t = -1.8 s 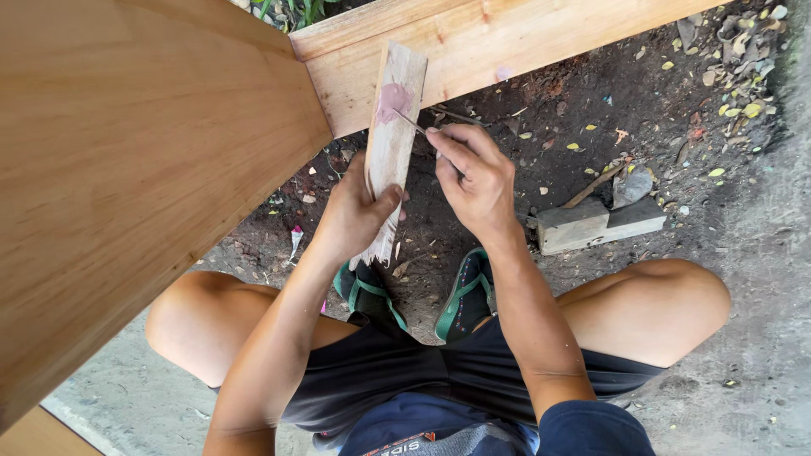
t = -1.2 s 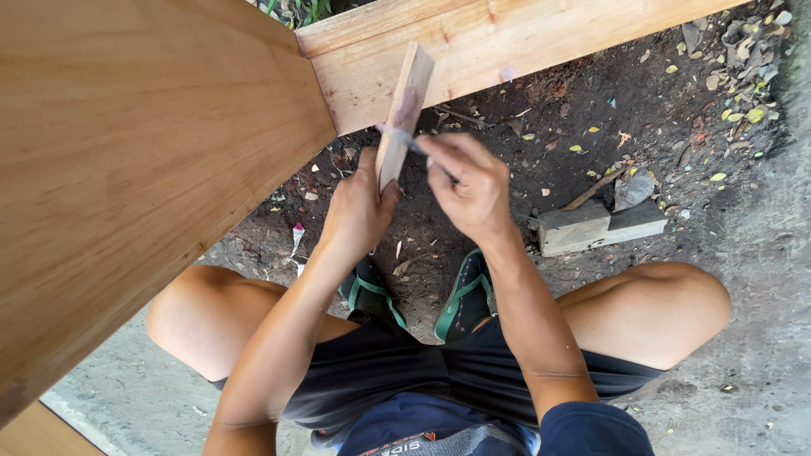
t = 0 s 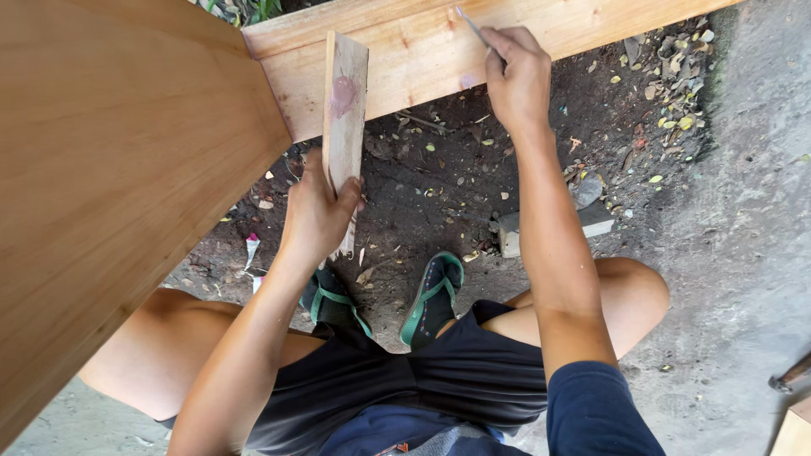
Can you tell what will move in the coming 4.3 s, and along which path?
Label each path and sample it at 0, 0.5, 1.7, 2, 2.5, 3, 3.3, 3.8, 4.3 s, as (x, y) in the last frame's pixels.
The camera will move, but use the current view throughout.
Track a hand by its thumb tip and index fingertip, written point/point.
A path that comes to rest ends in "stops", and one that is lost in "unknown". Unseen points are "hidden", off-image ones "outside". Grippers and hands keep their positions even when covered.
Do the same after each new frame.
small metal knife blade: (489, 47) (496, 36) (485, 31) (479, 45) (493, 39) (495, 33) (507, 37) (477, 52) (452, 83)
right hand: (494, 50)/(486, 27) (492, 46)/(480, 37) (497, 45)/(474, 23) (494, 55)/(473, 40) (510, 46)/(489, 33) (505, 47)/(490, 31) (505, 50)/(490, 30) (492, 64)/(471, 46) (457, 89)/(454, 67)

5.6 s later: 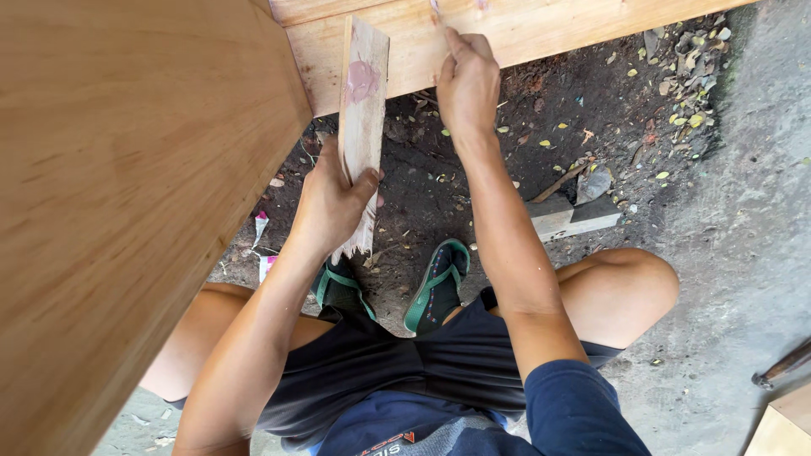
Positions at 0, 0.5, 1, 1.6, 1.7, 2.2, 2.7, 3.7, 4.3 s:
wood scrap with pink putty: (361, 136) (360, 133) (364, 130) (362, 129) (363, 131) (365, 136) (367, 130) (352, 124) (358, 112)
small metal knife blade: (447, 37) (464, 22) (485, 27) (468, 41) (469, 19) (465, 26) (460, 38) (459, 29) (455, 94)
left hand: (372, 172)/(357, 147) (372, 170)/(354, 148) (376, 167)/(356, 151) (371, 165)/(352, 143) (375, 169)/(354, 146) (373, 172)/(345, 142) (376, 165)/(360, 137) (364, 162)/(347, 135) (371, 151)/(352, 122)
right hand: (453, 51)/(450, 27) (475, 41)/(464, 17) (474, 33)/(469, 17) (479, 56)/(463, 32) (485, 41)/(470, 13) (470, 43)/(455, 15) (486, 45)/(449, 25) (478, 23)/(430, 3) (464, 108)/(456, 81)

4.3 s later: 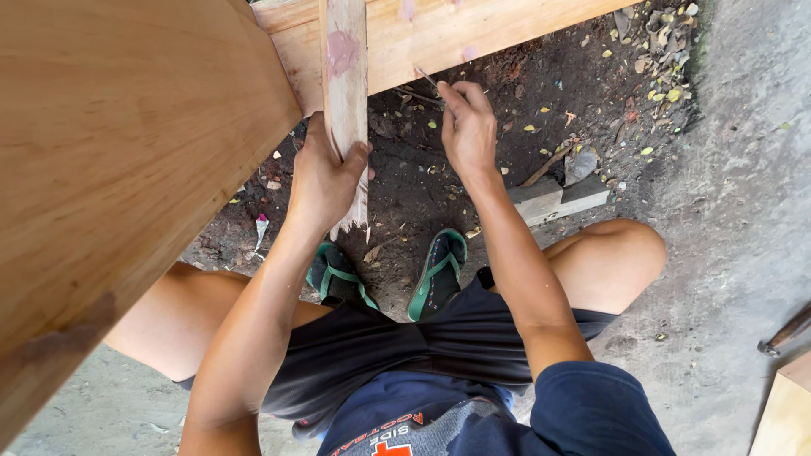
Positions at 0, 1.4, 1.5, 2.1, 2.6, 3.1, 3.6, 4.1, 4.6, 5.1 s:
wood scrap with pink putty: (346, 110) (355, 120) (352, 117) (355, 113) (348, 104) (348, 106) (327, 130) (335, 140) stops
small metal knife blade: (438, 87) (452, 94) (450, 84) (413, 98) (430, 85) (424, 99) (386, 107) (381, 96) stops
left hand: (361, 146)/(342, 121) (366, 154)/(351, 131) (365, 151)/(349, 130) (368, 148)/(355, 123) (364, 140)/(349, 117) (363, 140)/(347, 114) (348, 172)/(331, 154) (356, 189)/(342, 167) stops
right hand: (448, 100)/(438, 75) (446, 91)/(438, 71) (446, 88)/(441, 63) (424, 107)/(411, 82) (438, 92)/(422, 72) (427, 110)/(416, 90) (392, 98)/(408, 82) (379, 83)/(403, 69) (370, 89)/(403, 72) (371, 87)/(400, 74)

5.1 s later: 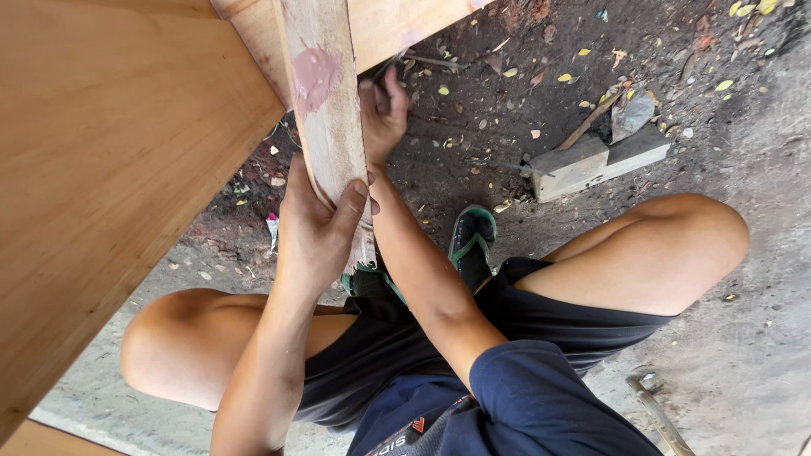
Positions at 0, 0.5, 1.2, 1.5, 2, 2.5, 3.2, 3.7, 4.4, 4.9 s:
wood scrap with pink putty: (329, 130) (345, 118) (345, 115) (343, 112) (330, 122) (374, 114) (406, 120) (381, 87) (374, 79) (315, 124)
small metal knife blade: (379, 73) (444, 72) (431, 66) (407, 97) (383, 79) (511, 60) (615, 85) (582, 106) (711, 53) outside
left hand: (361, 182)/(343, 162) (371, 172)/(353, 143) (369, 169)/(349, 136) (367, 165)/(349, 138) (357, 172)/(335, 141) (393, 155)/(367, 124) (412, 153)/(390, 121) (396, 121)/(384, 93) (384, 113)/(375, 80) (347, 148)/(326, 125)
right hand: (365, 61)/(396, 41) (437, 85)/(435, 47) (432, 92)/(428, 56) (410, 96)/(406, 67) (389, 56)/(395, 46) (513, 67)/(525, 51) (576, 87)/(589, 84) (546, 101)/(547, 84) (686, 46)/(681, 40) outside

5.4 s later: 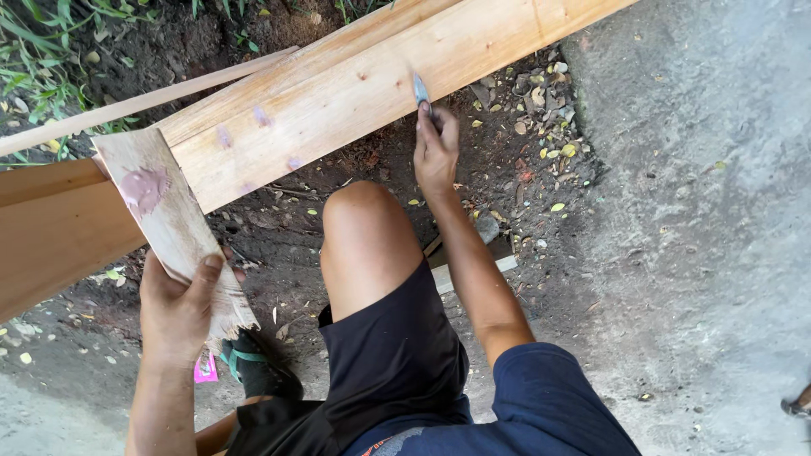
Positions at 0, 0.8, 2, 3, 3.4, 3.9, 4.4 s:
wood scrap with pink putty: (177, 233) (280, 158) (242, 181) (244, 183) (238, 181) (236, 187) (229, 186)
small metal knife blade: (427, 111) (452, 166) (446, 100) (455, 106) (449, 107) (447, 95) (443, 100)
left hand: (213, 256)/(198, 240) (303, 186)/(289, 164) (271, 201)/(256, 184) (272, 204)/(258, 184) (267, 202)/(252, 185) (264, 207)/(248, 188) (258, 207)/(242, 190)
right hand: (419, 112)/(418, 93) (451, 155)/(453, 147) (451, 117)/(444, 97) (459, 125)/(445, 104) (454, 122)/(441, 101) (452, 108)/(439, 90) (452, 114)/(435, 94)

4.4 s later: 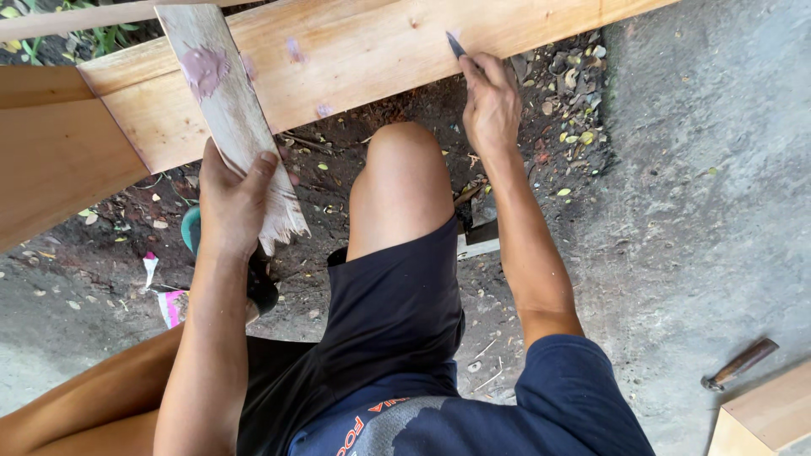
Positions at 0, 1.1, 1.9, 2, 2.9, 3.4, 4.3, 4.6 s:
wood scrap with pink putty: (238, 124) (254, 121) (251, 121) (252, 122) (257, 123) stops
small metal knife blade: (470, 63) (477, 64) (482, 108) (476, 109) (462, 54) (447, 49) (463, 38) (457, 37)
left hand: (270, 153)/(251, 131) (285, 156)/(264, 128) (283, 154)/(263, 126) (285, 155)/(264, 126) (289, 157)/(270, 131) stops
right hand: (476, 80)/(463, 55) (482, 81)/(463, 55) (483, 108)/(486, 88) (478, 103)/(477, 84) (457, 63)/(449, 41) (453, 59)/(441, 35) (464, 50)/(447, 27) (464, 41)/(449, 17)

